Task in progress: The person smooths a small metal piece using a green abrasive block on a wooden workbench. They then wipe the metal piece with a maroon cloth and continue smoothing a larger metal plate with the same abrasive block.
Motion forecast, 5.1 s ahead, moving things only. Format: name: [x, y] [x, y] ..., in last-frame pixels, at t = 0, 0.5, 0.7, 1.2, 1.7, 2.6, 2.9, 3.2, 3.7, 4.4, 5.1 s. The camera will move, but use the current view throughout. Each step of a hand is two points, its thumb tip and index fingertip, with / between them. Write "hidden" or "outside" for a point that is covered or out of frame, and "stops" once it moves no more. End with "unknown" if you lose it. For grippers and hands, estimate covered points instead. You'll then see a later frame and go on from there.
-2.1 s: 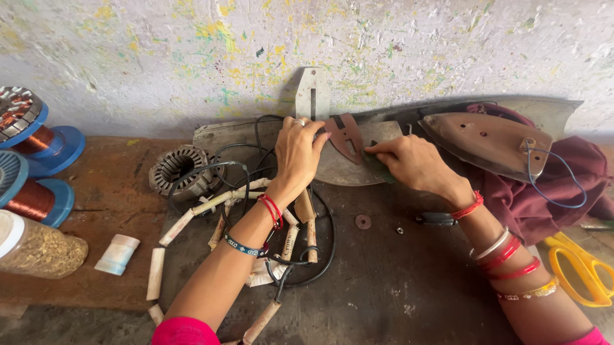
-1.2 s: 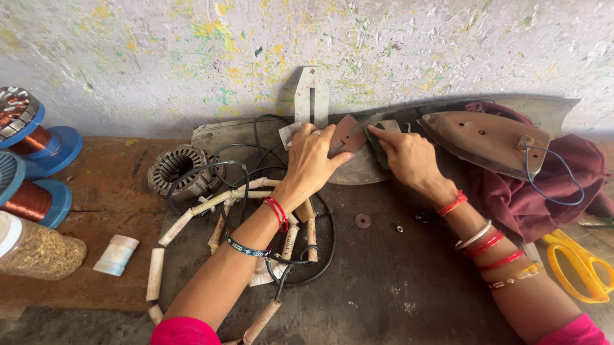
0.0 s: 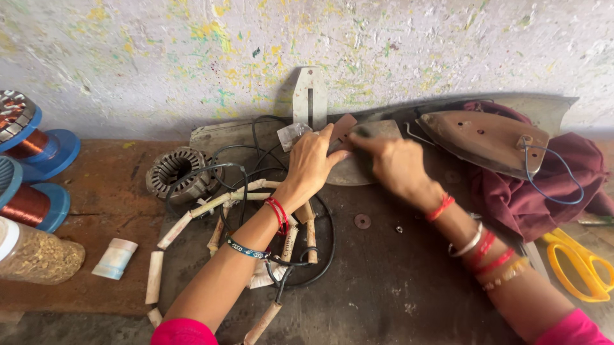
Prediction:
green abrasive block: [365, 139] [381, 144] [374, 148] [377, 132] [368, 137] [363, 144] [362, 142] [371, 136] [363, 140] [359, 140] [385, 133]
right hand: [382, 154]/[355, 135] [389, 138]/[380, 117] [375, 141]/[368, 129] [375, 143]/[370, 125] [364, 150]/[361, 136] [361, 157]/[354, 141] [360, 157]/[351, 142] [366, 148]/[359, 134] [363, 154]/[354, 140] [359, 156]/[350, 142] [378, 140]/[374, 125]

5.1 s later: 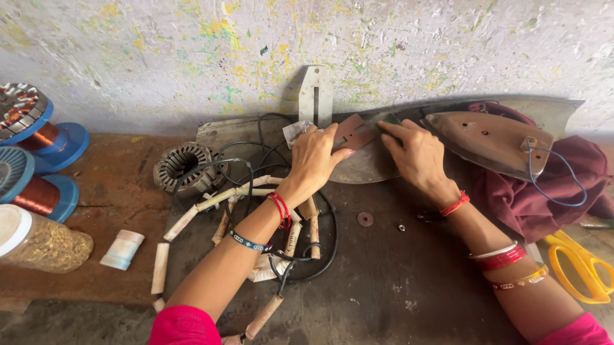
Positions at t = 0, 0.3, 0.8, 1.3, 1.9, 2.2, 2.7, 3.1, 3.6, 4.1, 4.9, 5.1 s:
green abrasive block: [391, 130] [369, 136] [370, 135] [375, 129] [361, 142] [363, 140] [376, 129] [378, 125] [366, 136] [372, 133] [381, 129] [367, 141]
right hand: [384, 137]/[380, 122] [364, 149]/[359, 133] [367, 150]/[359, 135] [370, 145]/[365, 129] [361, 157]/[352, 141] [364, 156]/[354, 141] [377, 142]/[366, 129] [381, 137]/[368, 124] [374, 153]/[355, 137] [380, 150]/[362, 134] [384, 142]/[372, 129] [379, 157]/[359, 140]

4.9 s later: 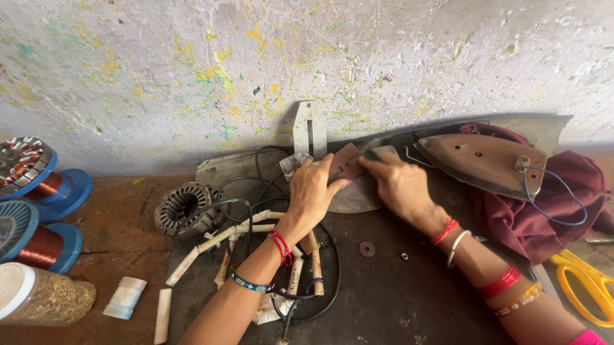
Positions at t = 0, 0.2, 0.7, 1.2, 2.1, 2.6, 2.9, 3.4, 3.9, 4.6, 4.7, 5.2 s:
green abrasive block: [373, 157] [360, 170] [360, 166] [369, 159] [374, 164] [382, 162] [382, 164] [368, 170] [361, 176] [378, 159] [375, 157] [369, 165]
right hand: [377, 170]/[364, 158] [373, 185]/[352, 170] [376, 185]/[352, 168] [381, 180]/[360, 159] [370, 174]/[375, 139] [375, 170]/[396, 123] [374, 165]/[388, 139] [380, 181]/[367, 151] [373, 183]/[356, 171] [377, 162]/[375, 150] [374, 165]/[370, 155] [368, 177]/[360, 164]

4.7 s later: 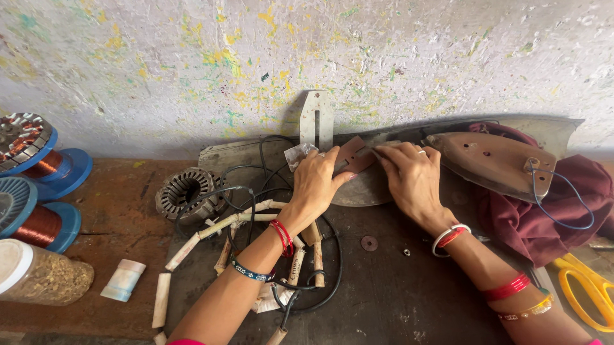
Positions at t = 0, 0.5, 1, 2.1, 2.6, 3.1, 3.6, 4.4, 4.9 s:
green abrasive block: [385, 151] [378, 159] [374, 158] [377, 151] [366, 159] [383, 149] [371, 157] [367, 161] [385, 173]
right hand: [384, 160]/[379, 149] [376, 171]/[368, 158] [370, 170]/[367, 156] [387, 170]/[367, 152] [382, 181]/[359, 164] [391, 164]/[373, 149] [387, 178]/[365, 159] [380, 186]/[360, 166] [386, 157]/[381, 147]

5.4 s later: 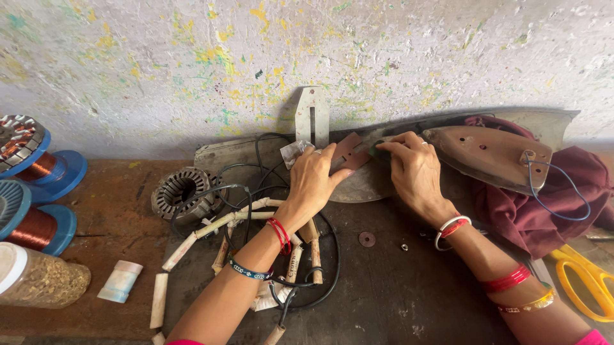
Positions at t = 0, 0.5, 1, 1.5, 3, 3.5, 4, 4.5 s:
green abrasive block: [381, 149] [378, 145] [372, 147] [375, 155] [375, 143] [383, 141] [365, 152] [355, 159]
right hand: [396, 154]/[381, 147] [374, 161]/[371, 151] [380, 167]/[362, 160] [380, 152]/[388, 136] [361, 147]/[376, 143] [365, 144]/[381, 146] [352, 159]/[367, 155] [347, 162]/[362, 159]

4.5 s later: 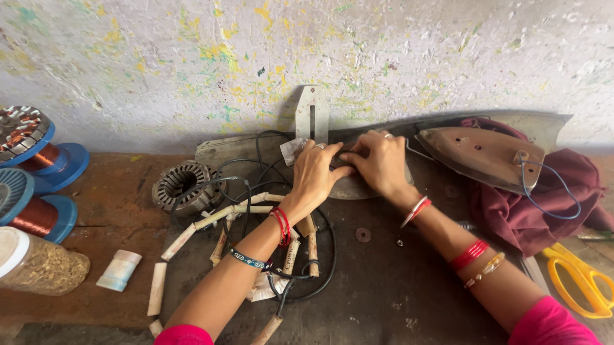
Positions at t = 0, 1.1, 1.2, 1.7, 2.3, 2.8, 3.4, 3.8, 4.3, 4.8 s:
small rusty slotted metal plate: [343, 158] [355, 157] [346, 157] [345, 157] [356, 157] [354, 156] [358, 167] [354, 166] [362, 168] [357, 169]
green abrasive block: [353, 156] [378, 140] [361, 149] [364, 150] [381, 140] [376, 141] [374, 143] [367, 155] [373, 141] [368, 151]
left hand: [350, 172]/[340, 145] [353, 169]/[342, 143] [350, 170]/[339, 144] [351, 171]/[339, 144] [353, 173]/[341, 138] [346, 167]/[333, 135] [365, 190]/[350, 131] [358, 189]/[346, 125] [367, 192]/[366, 162] [365, 193]/[351, 128]
right hand: [345, 158]/[360, 156] [363, 140]/[377, 140] [349, 151]/[364, 150] [352, 155]/[368, 154] [378, 135]/[390, 133] [374, 135]/[383, 134] [372, 137]/[381, 135] [357, 156]/[368, 147] [374, 138]/[384, 135] [362, 153]/[372, 144]

